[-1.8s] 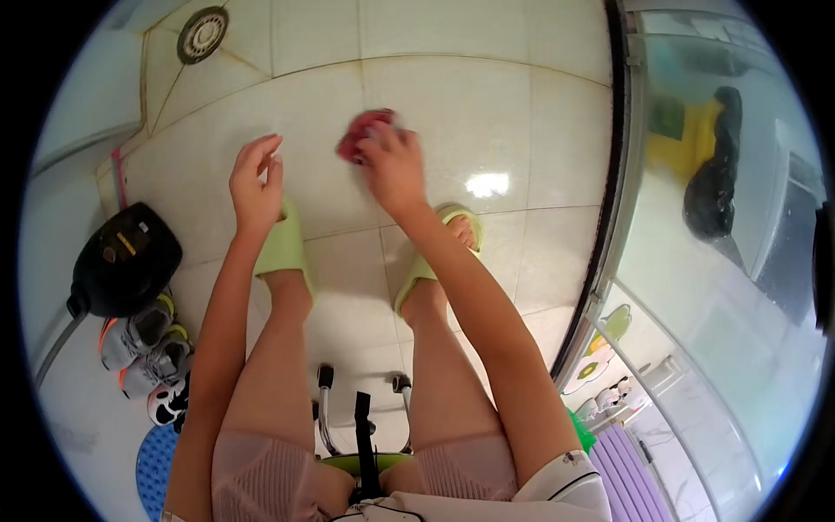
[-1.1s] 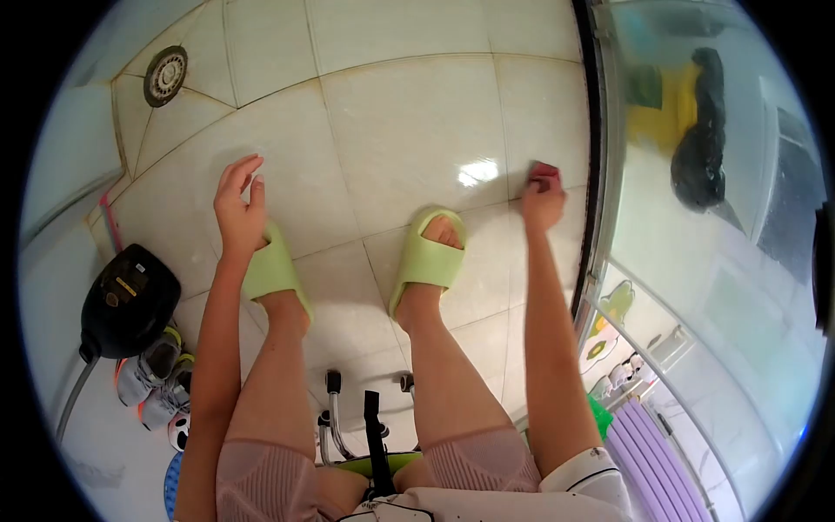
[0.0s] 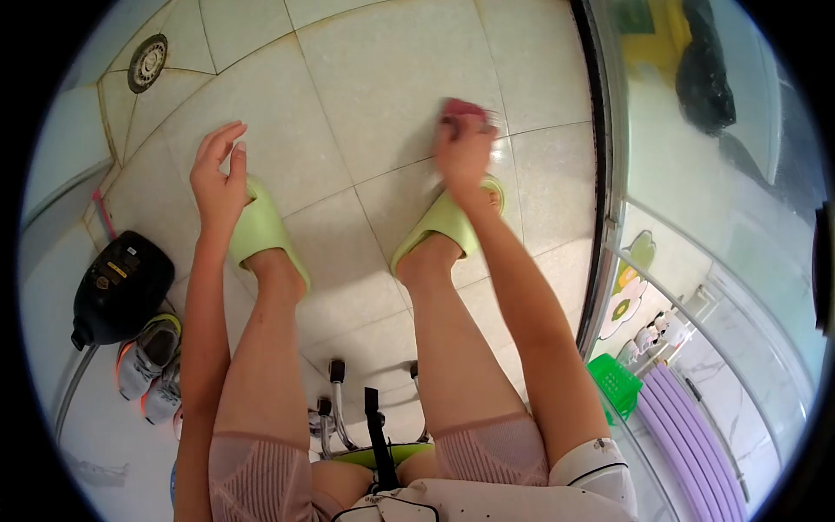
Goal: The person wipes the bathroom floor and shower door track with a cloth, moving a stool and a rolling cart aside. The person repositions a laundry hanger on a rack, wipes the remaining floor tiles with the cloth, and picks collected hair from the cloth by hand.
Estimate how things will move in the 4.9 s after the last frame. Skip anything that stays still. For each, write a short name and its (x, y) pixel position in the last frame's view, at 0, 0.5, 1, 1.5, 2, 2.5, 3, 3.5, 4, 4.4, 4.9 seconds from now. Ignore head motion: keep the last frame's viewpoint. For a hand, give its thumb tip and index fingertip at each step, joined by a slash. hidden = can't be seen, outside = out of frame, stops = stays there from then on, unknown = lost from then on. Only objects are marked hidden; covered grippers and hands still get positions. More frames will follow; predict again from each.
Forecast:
pink and gray cloth: (463, 116) (349, 171) (444, 146) (400, 147) (396, 145) (446, 123) (450, 121) (445, 119) (460, 116) (447, 117) (448, 122)
dark hair clump: hidden hidden (430, 129) (385, 134) (323, 133) (328, 138) (343, 144) (401, 169) (295, 130) (380, 144) (297, 150)
left hand: (238, 143)/(243, 125) (252, 140)/(258, 123) (320, 155)/(328, 143) (351, 124)/(358, 115) (348, 125)/(346, 119) (327, 131)/(328, 126) (333, 141)/(335, 133) (402, 147)/(405, 145) (288, 115)/(297, 115) (394, 148)/(397, 143) (297, 134)/(299, 123)
right hand: (447, 127)/(458, 119) (350, 159)/(343, 160) (476, 138)/(447, 133) (436, 127)/(401, 126) (429, 124)/(392, 117) (491, 111)/(447, 99) (494, 110)/(449, 99) (492, 109)/(449, 93) (503, 112)/(463, 99) (489, 112)/(447, 102) (490, 117)/(453, 104)

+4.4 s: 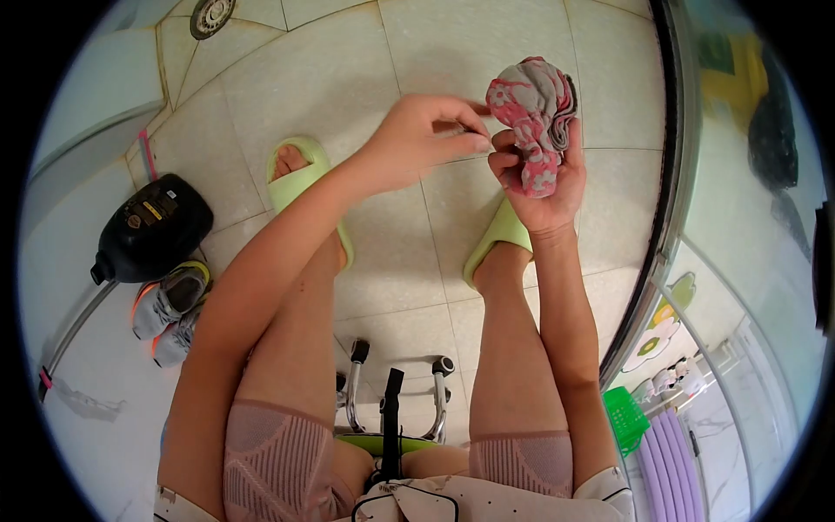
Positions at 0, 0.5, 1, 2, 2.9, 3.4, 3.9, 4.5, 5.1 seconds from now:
pink and gray cloth: (534, 117) (533, 122) (508, 120) (515, 123) (475, 115) (451, 131) (336, 187) (454, 180) (474, 373)
dark hair clump: (462, 130) (370, 120) (359, 106) (334, 76) (386, 47) (291, 91) (241, 170) (209, 266) (302, 469)
left hand: (476, 137)/(479, 133) (373, 103)/(376, 92) (474, 145)/(497, 131) (320, 55)/(336, 51) (420, 41)/(421, 40) (289, 62)/(296, 55) (255, 157)/(269, 148) (189, 254)/(202, 245) (278, 477)/(300, 470)
right hand: (576, 122)/(537, 102) (575, 126)/(542, 105) (552, 119)/(504, 98) (558, 120)/(518, 98) (518, 92)/(468, 85) (489, 106)/(448, 98) (340, 172)/(334, 158) (453, 156)/(447, 144) (500, 398)/(481, 341)

